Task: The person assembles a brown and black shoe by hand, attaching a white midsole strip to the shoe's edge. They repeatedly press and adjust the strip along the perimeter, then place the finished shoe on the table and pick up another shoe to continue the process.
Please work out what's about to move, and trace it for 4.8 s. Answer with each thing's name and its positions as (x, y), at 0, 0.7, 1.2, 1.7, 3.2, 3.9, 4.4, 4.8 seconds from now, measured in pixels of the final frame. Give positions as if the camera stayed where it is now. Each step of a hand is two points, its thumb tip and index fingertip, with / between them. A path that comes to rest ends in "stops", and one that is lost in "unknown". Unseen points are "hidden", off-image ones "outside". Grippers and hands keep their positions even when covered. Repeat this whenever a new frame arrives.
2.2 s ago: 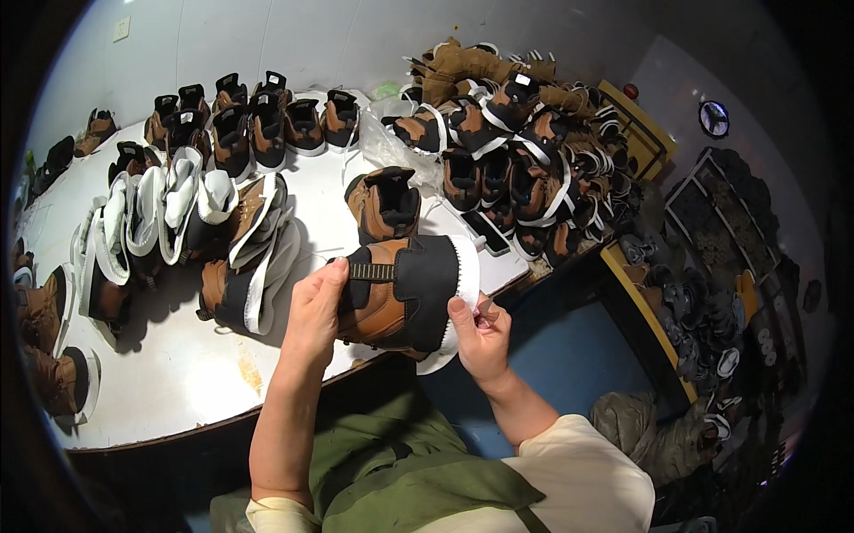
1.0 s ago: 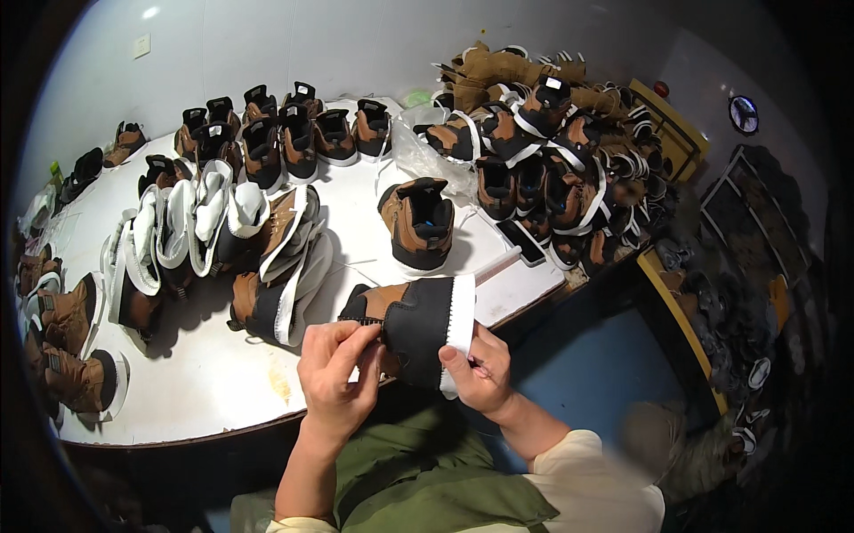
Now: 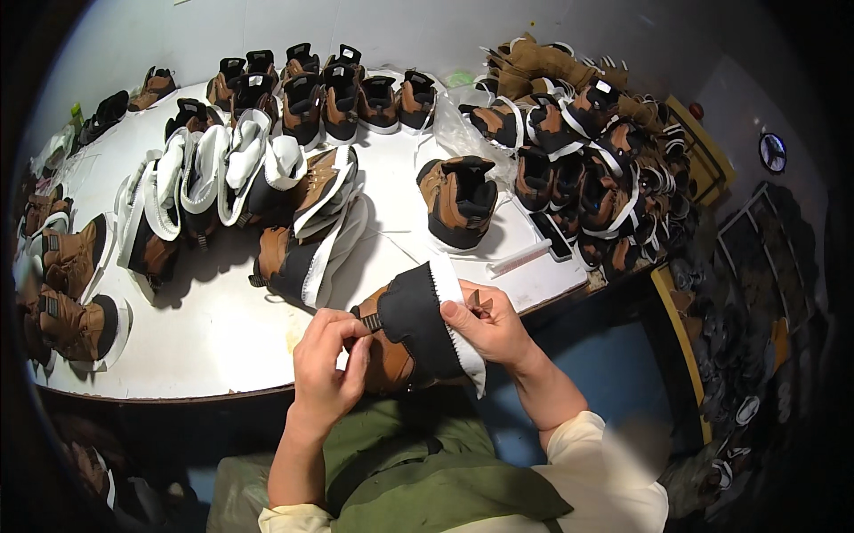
brown and black shoe upper with white edge strip: (411, 326) (398, 339) (393, 340) (391, 347) (426, 288) stops
small metal thread snips: (479, 306) (444, 306) (453, 312) (452, 348) (480, 372) (483, 371) stops
left hand: (364, 338)/(360, 332) (356, 345)/(351, 343) (360, 348)/(353, 344) (360, 359)/(354, 356) (405, 324)/(393, 313) (402, 316)/(400, 310) stops
right hand: (440, 307)/(450, 324) (409, 309)/(417, 323) (415, 315)/(424, 327) (414, 347)/(416, 345) (445, 348)/(444, 342) (448, 349)/(448, 347) (456, 342)/(458, 343) (454, 344)/(456, 343)

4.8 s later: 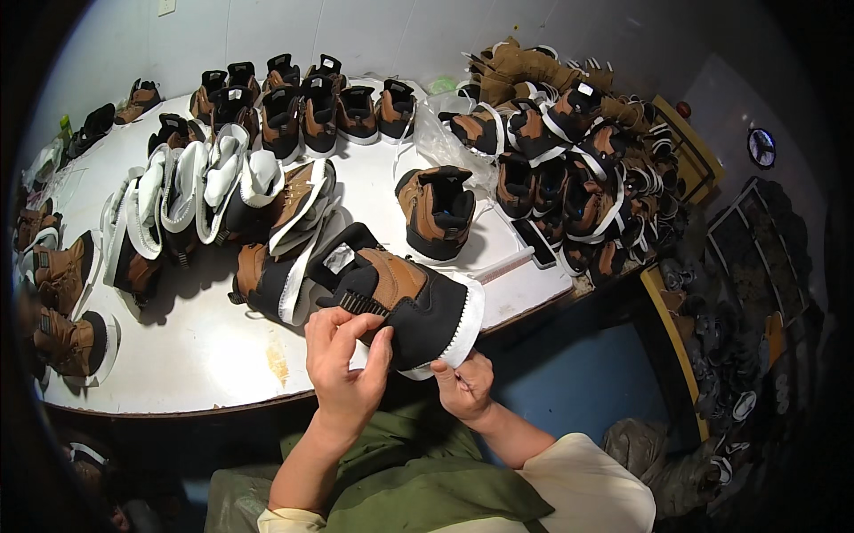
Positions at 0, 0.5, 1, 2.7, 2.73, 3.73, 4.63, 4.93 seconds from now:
brown and black shoe upper with white edge strip: (402, 305) (410, 302) (430, 328) (381, 442) (381, 441) (382, 434) (424, 390) (431, 380)
small metal thread snips: (463, 382) (476, 371) (516, 368) (411, 415) (410, 415) (418, 408) (509, 408) (516, 393)
left hand: (374, 330)/(370, 324) (371, 304)/(339, 273) (377, 275)/(378, 301) (376, 390)/(356, 406) (376, 390)/(355, 405) (363, 384)/(346, 401) (406, 318)/(388, 336) (413, 302)/(401, 324)
right hand: (429, 361)/(432, 359) (440, 353)/(443, 351) (473, 353)/(476, 361) (413, 412)/(408, 407) (414, 412)/(409, 406) (404, 405)/(410, 401) (501, 423)/(478, 423) (481, 393)/(480, 414)

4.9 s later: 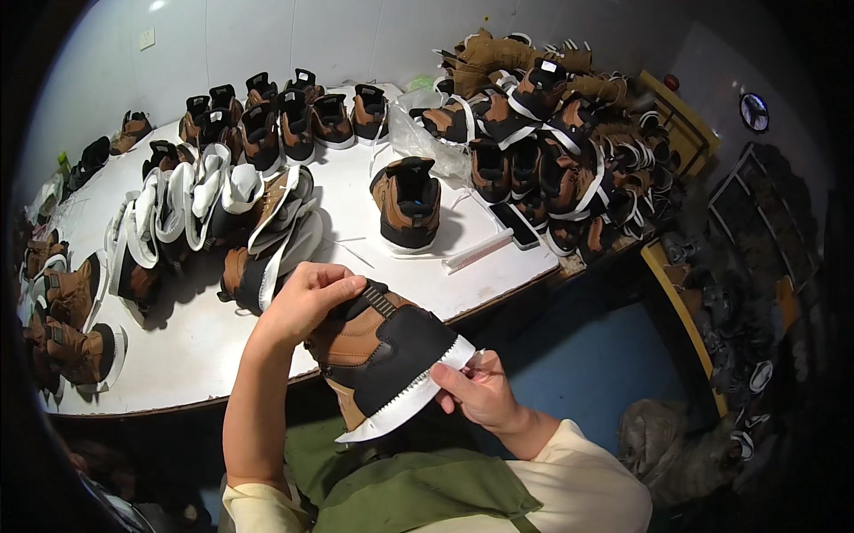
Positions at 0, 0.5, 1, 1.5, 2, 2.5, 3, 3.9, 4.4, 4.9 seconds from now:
brown and black shoe upper with white edge strip: (383, 354) (387, 346) (410, 319) (411, 276) (384, 295) (392, 309) (400, 306) (399, 293) (395, 295) (385, 297)
small metal thread snips: (470, 366) (484, 343) (526, 318) (513, 327) (494, 323) (475, 318) (457, 279) (471, 295) (476, 311) (481, 327)
left hand: (362, 280)/(355, 303) (365, 267)/(365, 292) (290, 300)/(309, 298) (370, 325)/(392, 306) (374, 327)/(386, 301) (367, 341)/(387, 300) (352, 317)/(380, 292) (366, 327)/(379, 300) (374, 338)/(378, 298) (358, 328)/(361, 297)
right hand: (431, 366)/(435, 389) (447, 347)/(439, 362) (500, 313)/(488, 305) (492, 323)/(472, 296) (461, 391)/(453, 404) (444, 320)/(446, 307) (432, 279)/(447, 301) (443, 290)/(462, 310) (448, 311)/(451, 313) (448, 325)/(458, 325)

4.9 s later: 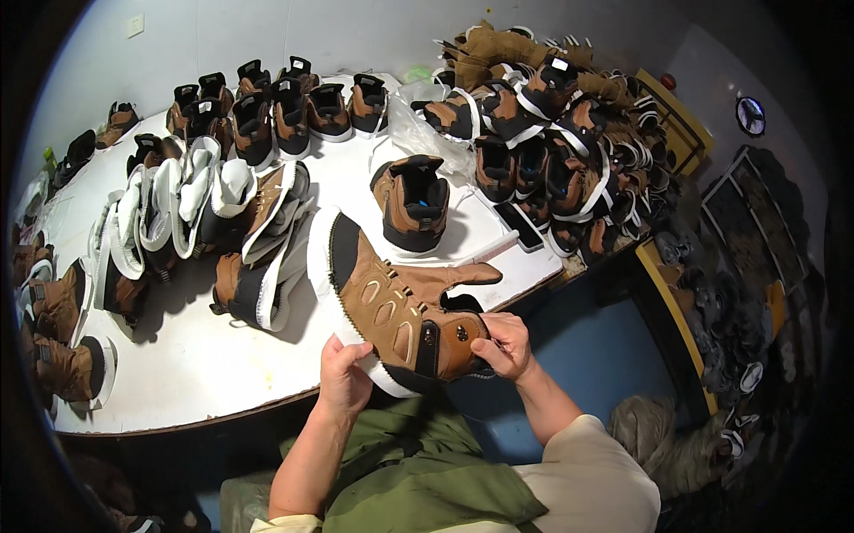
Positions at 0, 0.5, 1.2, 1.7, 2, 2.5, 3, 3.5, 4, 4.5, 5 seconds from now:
brown and black shoe upper with white edge strip: (398, 312) (401, 318) (398, 319) (388, 324) (391, 326) (387, 323) (386, 326) (387, 336) (411, 333) (421, 327) (416, 332)
small metal thread snips: (499, 343) (505, 361) (496, 393) (488, 397) (493, 391) (482, 407) (486, 398) (488, 378) (498, 349) (500, 324) (499, 318)
left hand: (368, 345)/(369, 309) (339, 317)/(347, 298) (341, 323)/(339, 305) (319, 311)/(332, 304) (318, 312)/(335, 303) (333, 323)/(336, 309) (328, 321)/(335, 308) (327, 314)/(338, 301) (340, 314)/(333, 287) (380, 364)/(384, 350) (379, 360)/(384, 355)
right hand: (467, 342)/(474, 339) (469, 358)/(478, 348) (462, 379)/(463, 356) (459, 381)/(456, 361) (460, 378)/(461, 358) (461, 384)/(450, 366) (456, 382)/(456, 363) (460, 376)/(464, 360) (472, 338)/(478, 353) (473, 320)/(481, 343) (475, 313)/(467, 341)

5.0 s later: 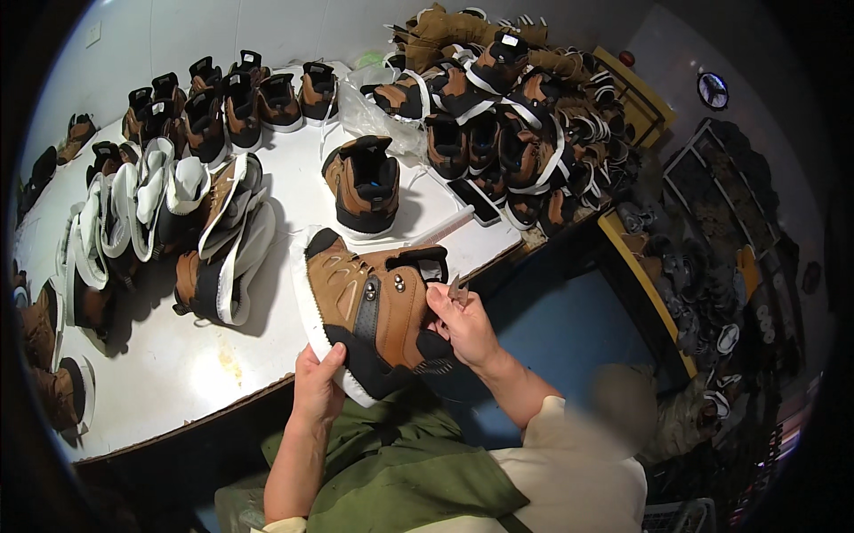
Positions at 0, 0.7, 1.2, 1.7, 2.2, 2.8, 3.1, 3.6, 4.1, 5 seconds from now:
brown and black shoe upper with white edge strip: (374, 310) (367, 311) (357, 302) (354, 300) (362, 301) (321, 291) (311, 298) (331, 312) (326, 297) (314, 303)
small metal thread snips: (456, 289) (442, 297) (438, 331) (434, 330) (437, 330) (405, 387) (396, 338) (386, 274) (405, 278) (380, 274)
left hand: (340, 342)/(346, 338) (329, 340)/(335, 336) (327, 342)/(332, 327) (326, 341)/(330, 319) (327, 343)/(332, 321) (282, 324)/(294, 299) (253, 326)/(283, 297) (261, 323)/(298, 304) (264, 309)/(269, 301) (301, 415)/(269, 372)
right hand: (430, 286)/(426, 315) (412, 302)/(408, 307) (401, 342)/(407, 281) (402, 334)/(403, 289) (399, 330)/(405, 317) (382, 370)/(381, 356) (395, 385)/(396, 377) (375, 281)/(367, 287) (365, 283)/(375, 290) (348, 285)/(344, 279)

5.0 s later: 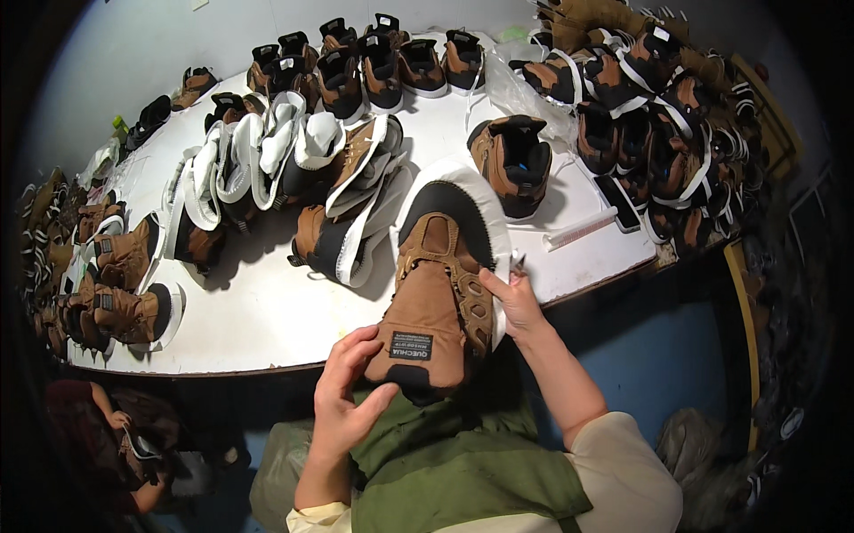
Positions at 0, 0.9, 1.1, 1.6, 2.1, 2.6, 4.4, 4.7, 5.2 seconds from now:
brown and black shoe upper with white edge strip: (443, 282) (449, 336) (453, 344) (439, 331) stops
small metal thread snips: (516, 265) (523, 311) (472, 363) (430, 385) (434, 398) (423, 401) stops
left hand: (397, 393)/(378, 344) (414, 426)/(398, 400) (414, 427)/(404, 404) (402, 421)/(405, 394) (400, 420)/(411, 401) (398, 412)/(409, 403) stops
right hand: (481, 270)/(478, 262) (481, 310)/(500, 282) (441, 369)/(445, 353) (435, 395)/(416, 365) (446, 409)/(438, 380) (438, 410)/(429, 386) stops

